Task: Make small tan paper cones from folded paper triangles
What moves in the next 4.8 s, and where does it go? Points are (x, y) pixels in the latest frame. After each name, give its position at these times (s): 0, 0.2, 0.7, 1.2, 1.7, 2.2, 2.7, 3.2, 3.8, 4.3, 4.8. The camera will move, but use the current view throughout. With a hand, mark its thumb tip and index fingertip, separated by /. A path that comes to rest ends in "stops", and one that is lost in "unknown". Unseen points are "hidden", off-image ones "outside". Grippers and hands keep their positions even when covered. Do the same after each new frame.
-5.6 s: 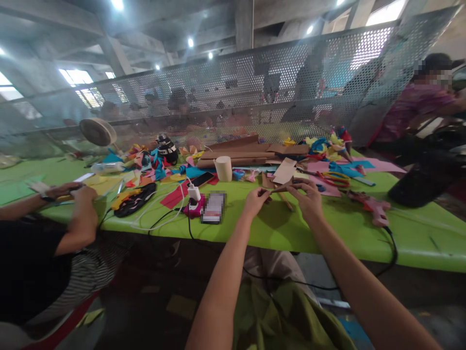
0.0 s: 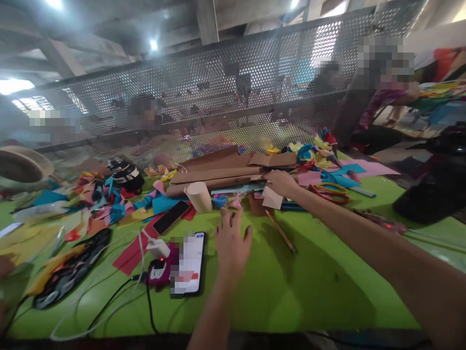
yellow pencil: (281, 231) (281, 231) (281, 231) (281, 231) (281, 231) (285, 217) (299, 209) stops
tan paper sheet: hidden (267, 171) (264, 168) (255, 189) (263, 196) (233, 185) (289, 267) (295, 272) stops
small tan paper rectangle: hidden hidden hidden (285, 183) (312, 227) (309, 210) (319, 206) (319, 206) (347, 219) (351, 224) (314, 173)
left hand: (244, 227)/(240, 209) (250, 231)/(249, 212) (259, 240)/(259, 219) (240, 222)/(214, 196) (228, 218)/(230, 202) (207, 236)/(210, 206) (289, 308)/(296, 274) (287, 289)/(290, 274) (272, 272)/(284, 251) stops
right hand: (267, 184)/(264, 180) (260, 183)/(261, 175) (269, 165)/(268, 167) (277, 160)/(272, 163) (296, 195)/(293, 173) (290, 247)/(277, 228) (326, 248)/(296, 227) (352, 272)/(336, 249) (353, 247)/(336, 240) (342, 206)/(338, 200) (320, 160)/(320, 150)

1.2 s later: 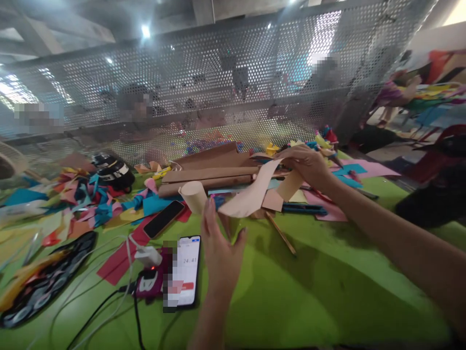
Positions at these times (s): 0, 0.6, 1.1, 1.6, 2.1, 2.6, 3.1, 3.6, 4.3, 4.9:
yellow pencil: (280, 233) (280, 233) (286, 219) (301, 211) stops
tan paper sheet: (256, 190) (264, 198) (237, 189) (294, 276) (300, 281) (296, 281) (296, 281) (296, 281) (323, 293) (291, 275)
small tan paper rectangle: (290, 185) (315, 230) (313, 212) (325, 209) (325, 209) (353, 222) (354, 227) (317, 174) (309, 176) (309, 176)
left hand: (241, 227)/(212, 199) (228, 223)/(230, 206) (206, 251)/(209, 215) (297, 326)/(302, 285) (293, 303)/(295, 285) (275, 281)/(287, 258) (277, 281)/(288, 257) (278, 278)/(288, 254) (308, 338)/(281, 252) (267, 324)/(276, 325)
right hand: (281, 160)/(275, 162) (298, 197)/(295, 173) (292, 252)/(278, 231) (332, 254)/(300, 232) (360, 280)/(341, 255) (358, 252)/(339, 244) (346, 209)/(342, 201) (326, 159)/(325, 149) (385, 325)/(366, 313) (353, 297)/(344, 292)

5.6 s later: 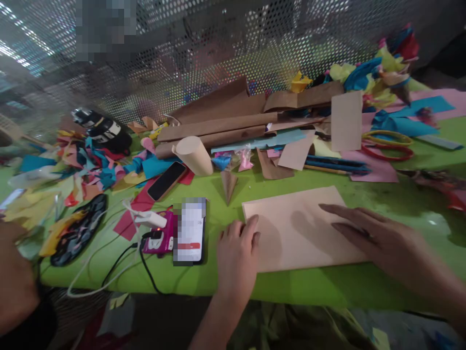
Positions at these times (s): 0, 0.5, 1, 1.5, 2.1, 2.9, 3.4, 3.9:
tan paper sheet: (302, 229) (303, 231) (299, 230) (293, 231) (290, 231) (297, 230) (297, 226) (300, 229)
left hand: (249, 235)/(256, 217) (249, 235)/(254, 214) (249, 233)/(253, 214) (249, 229)/(251, 212) (250, 230)/(250, 213) (248, 239)/(264, 222) (269, 247)/(264, 226) (280, 259)/(263, 223)
right hand: (338, 224)/(321, 206) (337, 223)/(321, 206) (335, 221)/(320, 205) (334, 214)/(317, 204) (334, 215)/(321, 204) (337, 225)/(322, 204) stops

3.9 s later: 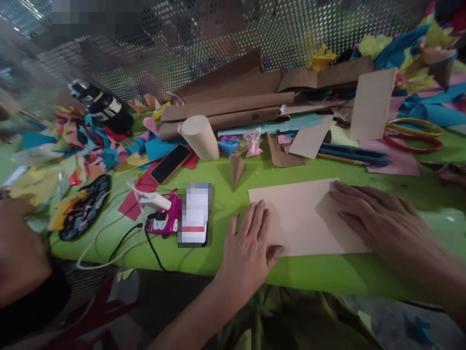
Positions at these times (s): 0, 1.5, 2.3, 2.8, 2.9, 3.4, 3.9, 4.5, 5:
tan paper sheet: (306, 218) (305, 213) (302, 210) (304, 214) (304, 216) (289, 208) stops
blue utility knife: (353, 154) (353, 154) (353, 154) (353, 154) (353, 154) (353, 154) (349, 148) (399, 168) (439, 227)
left hand: (283, 245)/(268, 210) (301, 266)/(325, 240) (299, 268)/(321, 239) (254, 273)/(271, 251) (247, 276)/(264, 254) (304, 277)/(310, 231) (299, 262)/(307, 227) (297, 260)/(306, 226) (322, 240)/(332, 207)
right hand: (344, 212)/(330, 195) (348, 204)/(331, 187) (346, 276)/(351, 240) (351, 278)/(354, 242) (350, 279)/(355, 243) (344, 250)/(336, 217) (363, 148)/(349, 141) (424, 177)/(394, 173) outside/(416, 225)

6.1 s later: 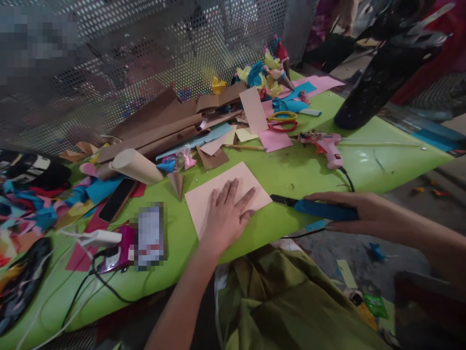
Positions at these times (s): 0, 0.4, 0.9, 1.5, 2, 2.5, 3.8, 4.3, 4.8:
blue utility knife: (317, 208) (315, 210) (301, 221) (295, 225) (277, 235) (263, 240) (248, 249) (244, 252) (244, 251)
right hand: (323, 221)/(303, 199) (320, 219)/(300, 200) (306, 229)/(287, 210) (297, 233)/(280, 213) (281, 246)/(264, 221) (266, 252)/(251, 227) (251, 263)/(237, 237) (247, 266)/(232, 239) (247, 264)/(232, 239)

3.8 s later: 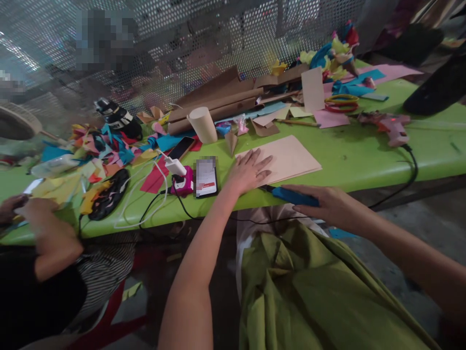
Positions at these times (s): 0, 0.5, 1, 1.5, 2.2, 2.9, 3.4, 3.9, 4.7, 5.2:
tan paper sheet: (279, 160) (279, 161) (277, 162) (274, 163) (274, 166) (287, 148) (276, 128) (366, 70) (301, 149) (276, 164)
tan paper half sheet: hidden hidden hidden hidden (288, 152) (273, 137) (267, 121) (260, 109) (284, 102) (284, 102)
blue utility knife: (291, 195) (287, 197) (286, 198) (313, 159) (292, 106) (313, 110) stops
right hand: (293, 205)/(280, 188) (289, 207)/(275, 189) (288, 207)/(274, 190) (315, 170)/(303, 151) (293, 110)/(292, 96) (307, 126)/(315, 133) (294, 122)/(293, 127) (374, 80)/(378, 82) (302, 129)/(288, 121) (321, 169)/(306, 161)

